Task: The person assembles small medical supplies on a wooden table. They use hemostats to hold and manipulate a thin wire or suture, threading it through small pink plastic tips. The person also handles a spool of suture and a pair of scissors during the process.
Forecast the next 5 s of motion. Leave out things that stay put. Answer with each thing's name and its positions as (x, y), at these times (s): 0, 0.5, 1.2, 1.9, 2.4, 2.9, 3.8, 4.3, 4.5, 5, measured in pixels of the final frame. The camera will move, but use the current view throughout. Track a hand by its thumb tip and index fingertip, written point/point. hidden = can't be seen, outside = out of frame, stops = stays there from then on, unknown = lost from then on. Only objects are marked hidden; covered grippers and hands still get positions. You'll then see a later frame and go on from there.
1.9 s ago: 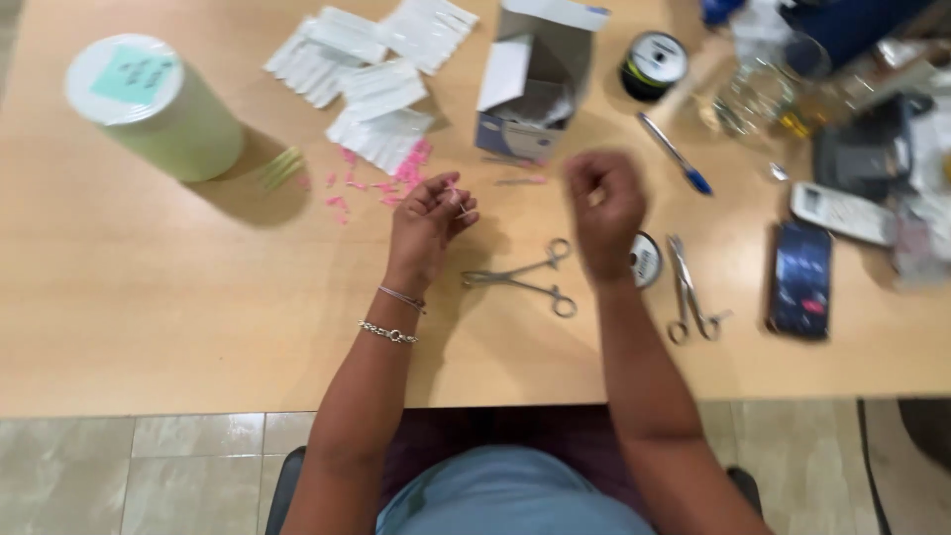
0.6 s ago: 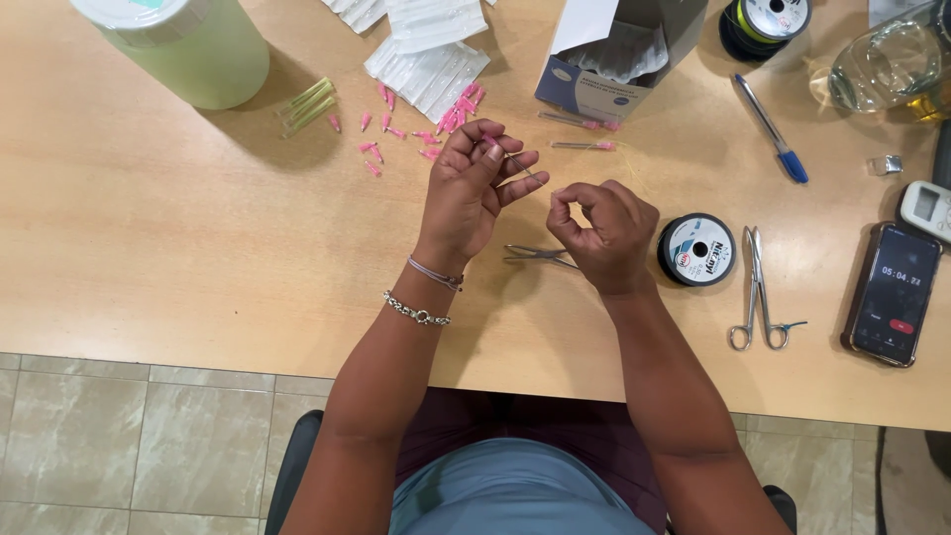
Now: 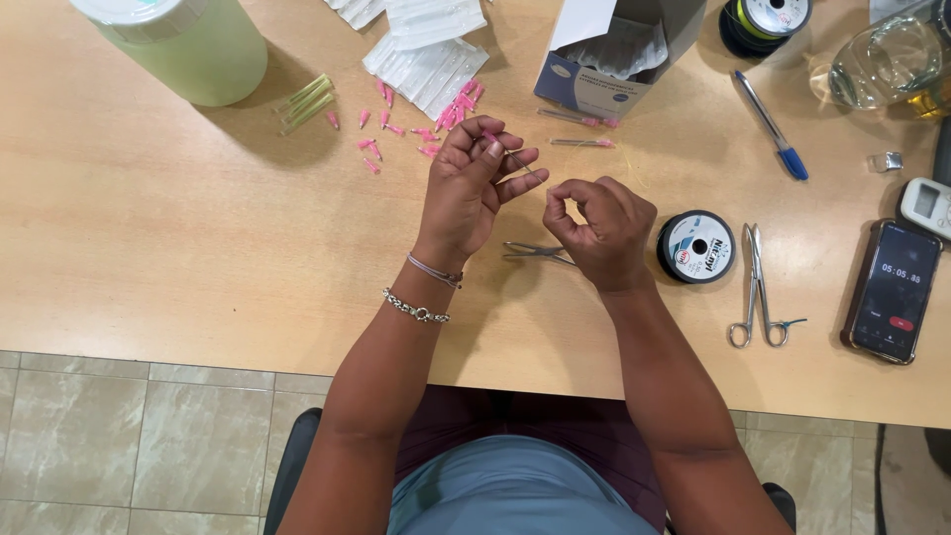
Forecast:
thin metal needle: (516, 159) (521, 161) (518, 165) (520, 168) (560, 235) (548, 218) stops
pink plastic needle hub: (489, 137) (497, 141) (497, 140) (503, 142) (563, 198) (554, 182) (560, 187) stops
thin yellow suture thread: (547, 190) (542, 190) (535, 191) (548, 236) (556, 266) (545, 275) (545, 266) (546, 267) (550, 268) hidden
left hand: (496, 144)/(496, 125) (502, 146)/(500, 119) (504, 146)/(496, 115) (506, 153)/(502, 126) (565, 209)/(571, 195) (555, 195)/(562, 181) stops
right hand: (561, 189)/(557, 192) (537, 191)/(552, 163) (538, 195)/(566, 187) (542, 197)/(569, 181) (621, 156)/(626, 160) (811, 135)/(825, 135) (691, 121)/(694, 120) (618, 144)/(620, 142) (612, 147)/(614, 137) (586, 162)/(587, 154)

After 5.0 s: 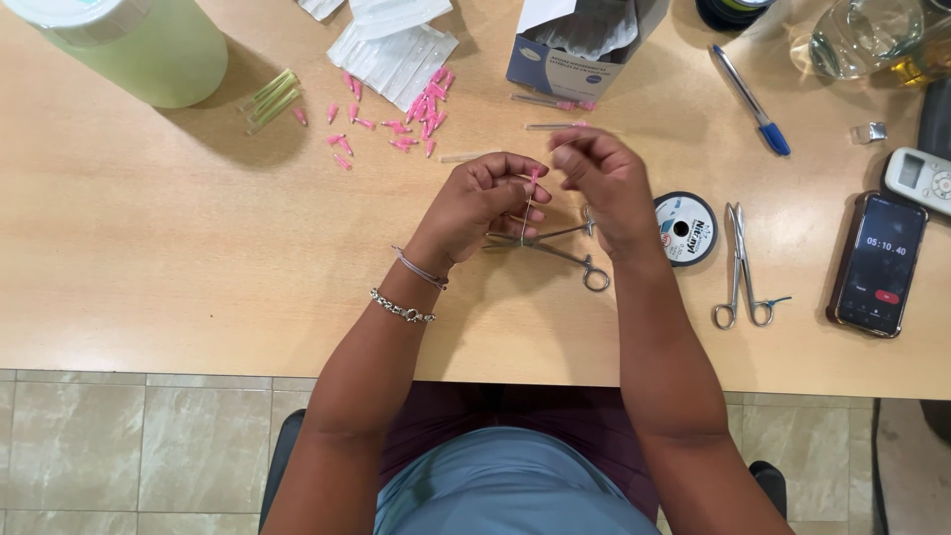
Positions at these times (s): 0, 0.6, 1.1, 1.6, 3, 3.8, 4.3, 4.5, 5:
curved steel hemostat: (551, 244) (551, 244) (551, 244) (551, 244) (517, 234) (513, 181) (514, 184) (513, 187) (515, 193)
thin metal needle: (526, 214) (526, 215) (526, 216) hidden (500, 122) (525, 130) stops
pink plastic needle hub: (533, 175) (534, 177) (535, 180) hidden (455, 129) (482, 135) (486, 140) hidden hidden
thin yellow suture thread: hidden hidden hidden hidden (490, 175) (472, 154) (460, 141) stops
left hand: (532, 188)/(542, 171) (530, 190)/(541, 171) (532, 190)/(541, 171) (394, 107)/(383, 90) (466, 136)/(452, 131) (485, 144)/(490, 133) (480, 138)/(487, 140) (481, 137)/(486, 139) (491, 140)/(490, 146)
right hand: (557, 148)/(559, 140) (554, 151)/(556, 157) (556, 146)/(557, 152) (569, 207)/(562, 208) (491, 310)/(500, 266) (484, 244)/(518, 234) (488, 240)/(520, 232) (485, 246)/(516, 238) (487, 268)/(517, 248)

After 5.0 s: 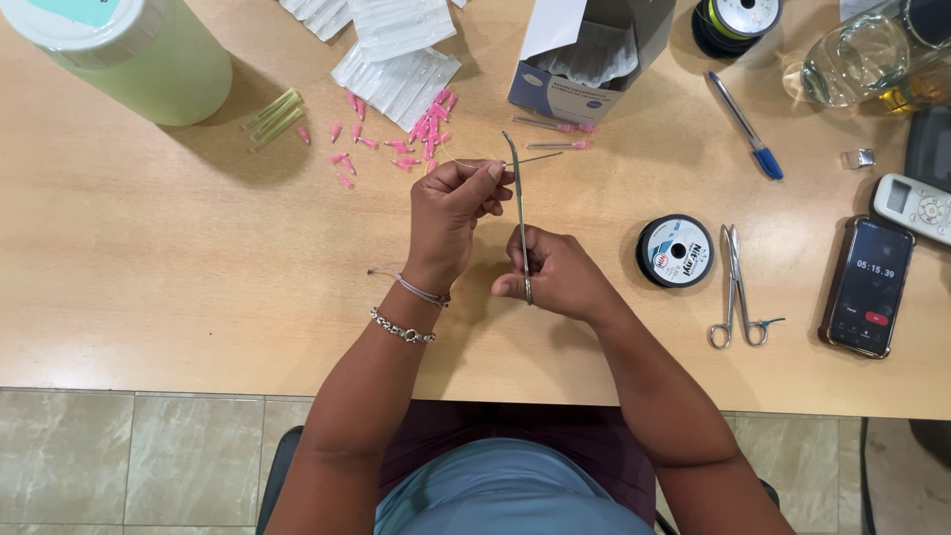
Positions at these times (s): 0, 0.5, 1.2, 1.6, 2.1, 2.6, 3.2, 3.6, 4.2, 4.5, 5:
curved steel hemostat: (522, 217) (519, 214) (518, 215) (520, 212) (517, 212) (519, 218) (519, 221) (528, 239) (503, 286) (511, 290) (511, 290)
thin metal needle: (535, 158) (533, 156) (534, 156) (536, 154) (531, 156) (527, 158) (529, 162) (514, 155) (529, 161) (536, 163) (557, 206)
pink plastic needle hub: hidden hidden hidden hidden hidden hidden hidden hidden (462, 141) (514, 172) (547, 205)
thin yellow suture thread: (468, 163) (463, 163) hidden hidden (454, 157) (457, 151) (450, 152) (469, 152) (502, 152) (475, 149) (496, 141)
left hand: (499, 166)/(497, 171) (496, 166)/(495, 175) (496, 165)/(495, 174) (499, 162)/(500, 167) (491, 162)/(499, 170) (491, 166)/(500, 172) (493, 165)/(499, 171) (477, 151)/(484, 154) (446, 140)/(460, 139) (499, 168)/(509, 171) (546, 203)/(548, 209)
right hand: (492, 290)/(522, 270) (488, 273)/(515, 275) (489, 269)/(516, 274) (491, 264)/(517, 272) (490, 264)/(518, 274) (502, 271)/(518, 286) (494, 273)/(515, 283) (503, 308)/(517, 261) (549, 334)/(530, 251) (539, 237)/(545, 201) (560, 206)/(566, 209)

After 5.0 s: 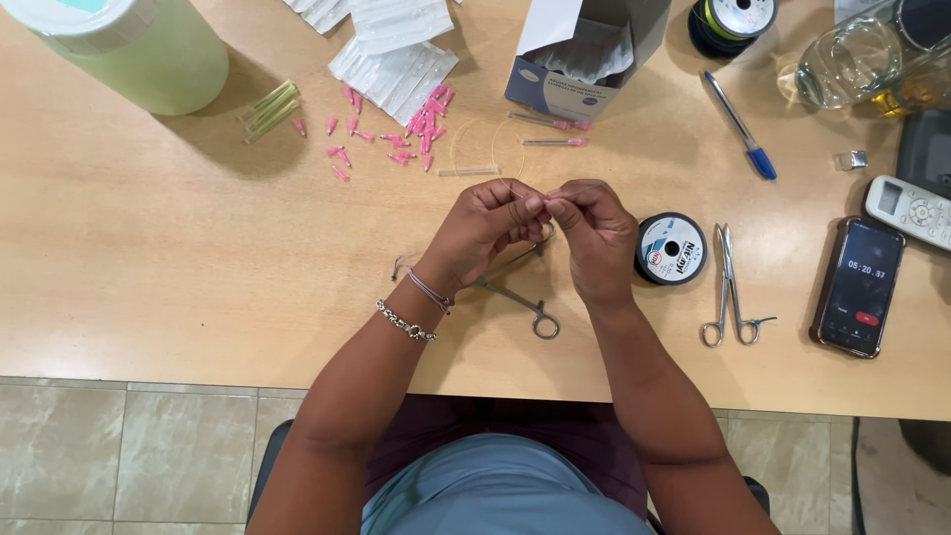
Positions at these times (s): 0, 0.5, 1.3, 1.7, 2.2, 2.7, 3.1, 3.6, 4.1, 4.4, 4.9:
thin metal needle: (550, 199) hidden hidden hidden hidden hidden (547, 245) stops
pink plastic needle hub: (541, 199) (506, 168) (454, 121) stops
thin yellow suture thread: (490, 134) hidden hidden (591, 137) hidden hidden hidden (598, 168) (598, 161) stops
left hand: (539, 197)/(541, 203) (417, 128)/(410, 129) (416, 131)/(410, 126) (447, 139)/(438, 118) (533, 195)/(526, 198) (531, 198)/(532, 195) (561, 229)/(560, 220) stops
right hand: (553, 200)/(559, 203) (751, 149)/(740, 160) (645, 148)/(648, 148) (572, 175)/(578, 174) (534, 195)/(542, 199) (545, 193)/(565, 184) (564, 181)/(550, 187) (568, 197)/(564, 199) (564, 200)/(562, 205) (560, 198)/(560, 207) (564, 200)/(559, 199)

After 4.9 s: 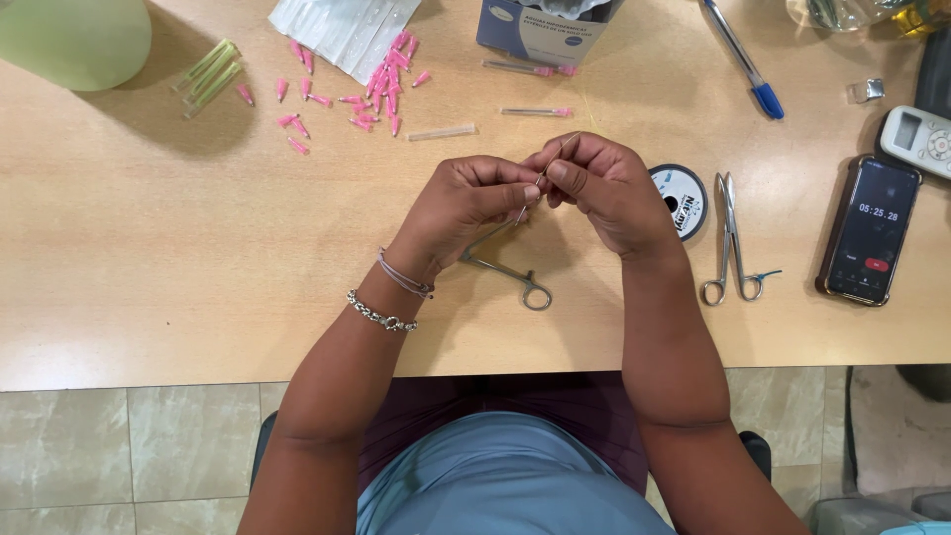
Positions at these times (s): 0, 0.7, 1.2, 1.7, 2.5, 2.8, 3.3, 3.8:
curved steel hemostat: (495, 266) (495, 266) (495, 266) (495, 266) (483, 269) (503, 275) (544, 272) (570, 265)
thin metal needle: (523, 213) (517, 209) (526, 212) (522, 211) (484, 174) (480, 171) hidden hidden
thin yellow suture thread: (588, 111) (592, 119) (583, 118) (587, 118) (533, 99) (534, 102) (537, 103) (626, 198)
left hand: (541, 195)/(540, 182) (536, 186)/(538, 176) (534, 188)/(534, 178) (538, 188)/(529, 170) (485, 146)/(487, 137) (483, 144)/(484, 134) (485, 146)/(486, 136) (565, 212)/(566, 202)
right hand: (547, 162)/(542, 162) (537, 163)/(536, 166) (543, 157)/(545, 163) (541, 158)/(546, 164) (537, 315)/(529, 255) (551, 321)/(549, 277) (566, 321)/(581, 285) (537, 353)/(529, 293)

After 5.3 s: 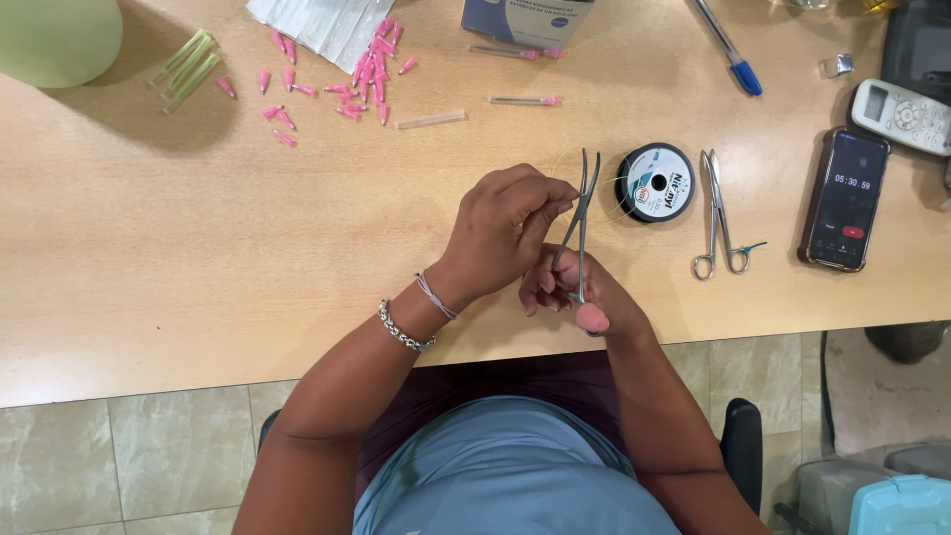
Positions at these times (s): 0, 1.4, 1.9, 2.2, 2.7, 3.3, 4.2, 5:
curved steel hemostat: (581, 226) (659, 71) (654, 69) (657, 73) (640, 83) (645, 82) (660, 138) (555, 274)
thin metal needle: hidden (509, 133) (516, 188) (518, 188) (518, 189) (517, 191) hidden hidden
thin yellow suture thread: (624, 190) hidden (498, 105) (495, 107) (481, 120) (484, 120) hidden hidden
left hand: (562, 196)/(571, 199) (508, 144)/(513, 128) (529, 164)/(536, 156) (532, 165)/(537, 158) (531, 162)/(531, 155) (530, 162)/(532, 156) (502, 138)/(501, 129) (537, 156)/(532, 154)
right hand: (610, 333)/(549, 290) (544, 129)/(590, 126) (542, 135)/(585, 127) (540, 134)/(587, 129) (542, 127)/(582, 128) (533, 131)/(578, 130) (557, 216)/(604, 149) (709, 264)/(733, 243)

